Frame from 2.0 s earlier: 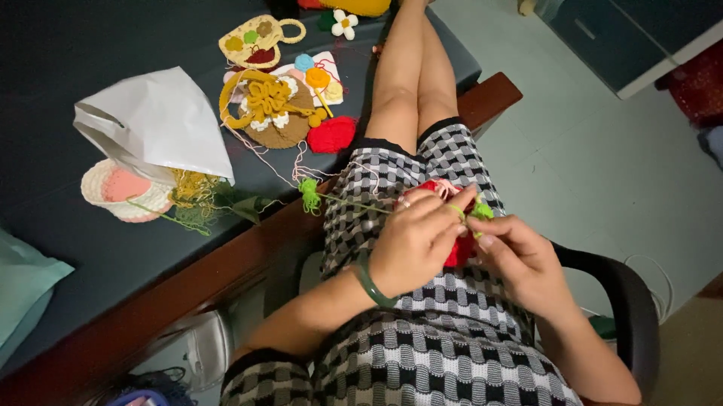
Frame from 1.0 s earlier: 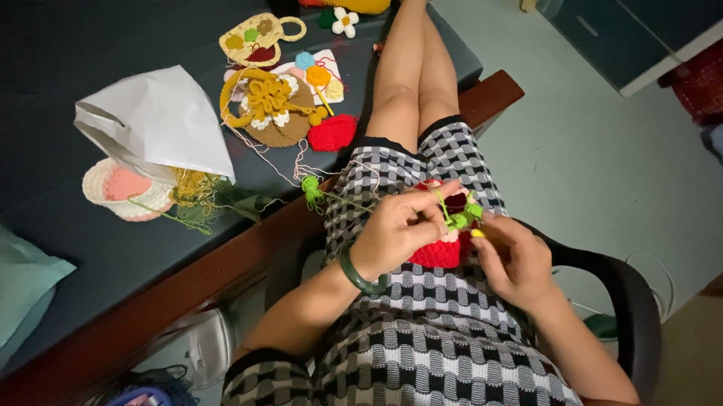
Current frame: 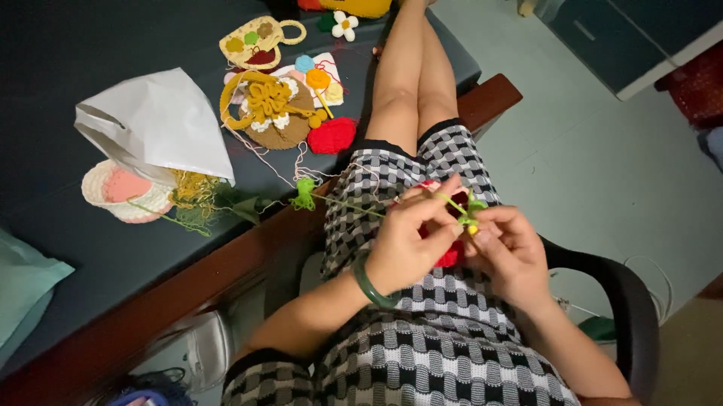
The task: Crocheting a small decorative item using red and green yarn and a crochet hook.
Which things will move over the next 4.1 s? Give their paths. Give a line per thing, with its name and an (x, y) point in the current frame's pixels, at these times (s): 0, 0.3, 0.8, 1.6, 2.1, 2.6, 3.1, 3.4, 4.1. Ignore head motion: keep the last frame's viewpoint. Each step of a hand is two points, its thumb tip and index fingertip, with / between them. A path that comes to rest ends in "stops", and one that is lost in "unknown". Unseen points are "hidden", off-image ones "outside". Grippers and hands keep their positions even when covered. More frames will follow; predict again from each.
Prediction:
red crocheted pouch with green trim: (447, 226) (445, 236) (441, 238) (440, 221) (442, 236) (438, 238) (439, 229) (422, 203) (438, 233)
yellow-handled crochet hook: (472, 229) (481, 232) (485, 234) (475, 233) (477, 234) (479, 242) (480, 243) (474, 235) (481, 235)
left hand: (455, 226)/(460, 186) (451, 235)/(464, 215) (446, 227)/(456, 187) (459, 227)/(467, 186) (448, 236)/(457, 192) (446, 234)/(460, 190) (459, 237)/(474, 194) (457, 230)/(472, 214) (446, 233)/(454, 185)
right hand: (480, 232)/(477, 212) (476, 237)/(492, 211) (488, 241)/(492, 212) (483, 237)/(475, 217) (478, 239)/(483, 222) (474, 246)/(476, 219) (486, 248)/(469, 232) (482, 240)/(471, 221) (480, 241)/(492, 214)

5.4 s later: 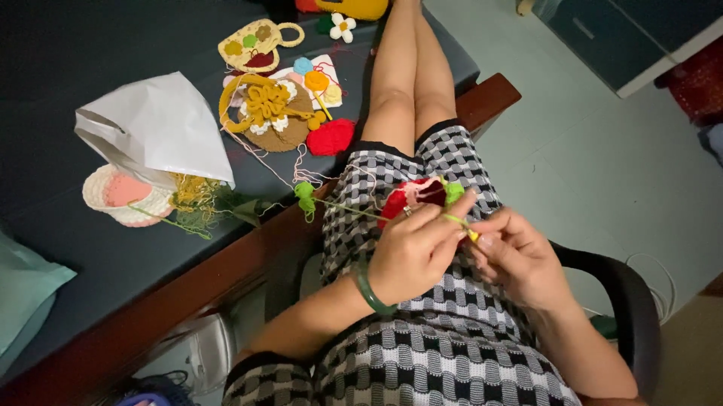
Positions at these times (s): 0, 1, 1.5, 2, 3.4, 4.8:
red crocheted pouch with green trim: (416, 200) (437, 232) (420, 204) (437, 225) (429, 198) (408, 145)
yellow-handled crochet hook: (472, 236) (480, 238) (474, 245) (473, 232) (472, 184) (402, 205)
left hand: (456, 230)/(474, 205) (440, 229)/(447, 179) (451, 237)/(468, 196) (445, 230)/(446, 180) (403, 184)/(417, 161) (403, 179)/(401, 173)
right hand: (483, 239)/(472, 227) (480, 243)/(488, 209) (481, 250)/(465, 236) (473, 238)/(483, 214) (482, 190)/(467, 168) (429, 222)/(400, 206)

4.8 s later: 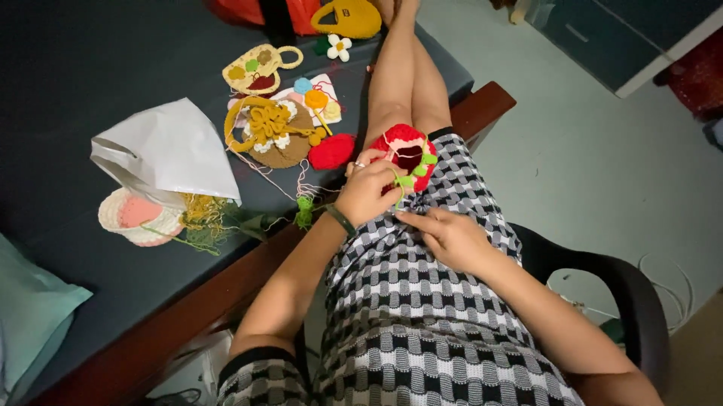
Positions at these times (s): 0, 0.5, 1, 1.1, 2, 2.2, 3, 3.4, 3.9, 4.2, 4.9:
red crocheted pouch with green trim: (404, 156) (419, 161) (422, 151) (424, 153) (420, 160) (416, 157) (425, 155) (432, 168) (435, 170) (428, 166) (434, 182)
yellow-handled crochet hook: (401, 214) (394, 207) (390, 198) (389, 196) (383, 182) (383, 177) (399, 177) (408, 191) (404, 192) (409, 193) (426, 200)
left hand: (401, 189)/(399, 183) (390, 153)/(377, 160) (428, 167)/(438, 163) (422, 163)/(433, 165) (425, 130)/(421, 126) (429, 114)/(418, 118) (426, 139)/(417, 144) (430, 149)/(445, 158) (453, 152)/(450, 140) (403, 144)/(423, 144) (416, 193)/(419, 189)
right hand: (429, 229)/(399, 215) (419, 218)/(391, 208) (407, 211)/(386, 206) (410, 208)/(388, 200) (406, 196)/(384, 184) (405, 196)/(383, 179) (419, 198)/(398, 180) (427, 211)/(408, 193) (427, 212)/(406, 194) (429, 212)/(409, 194) (453, 221)/(432, 203)

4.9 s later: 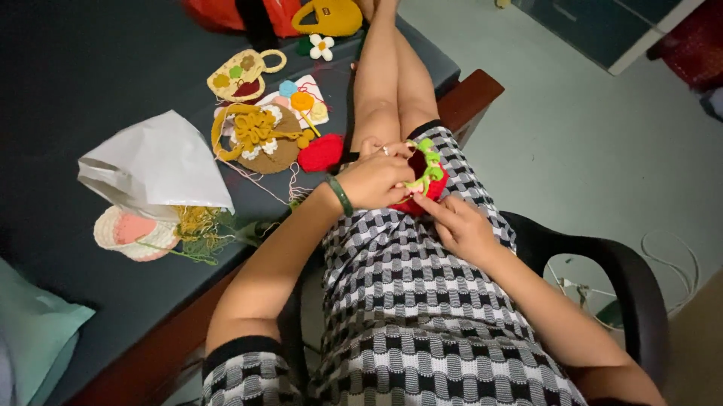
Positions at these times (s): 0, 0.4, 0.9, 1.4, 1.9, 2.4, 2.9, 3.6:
red crocheted pouch with green trim: (421, 177) (413, 178) (399, 181) (391, 184) stops
yellow-handled crochet hook: (415, 196) (415, 203) (386, 211) (376, 218) (377, 217) (376, 219) (373, 228) (377, 223)
left hand: (404, 190)/(407, 186) (407, 195)/(408, 193) (377, 207)/(389, 201) (363, 220)/(384, 206) (361, 215)/(379, 201) (363, 209)/(379, 197) (366, 213)/(378, 207) (373, 218)/(375, 210)
right hand: (443, 215)/(420, 199) (442, 221)/(419, 206) (417, 233)/(386, 211) (410, 238)/(380, 220) (409, 237)/(382, 219) (409, 239)/(379, 223) (406, 244)/(375, 229) (405, 242)/(376, 223)

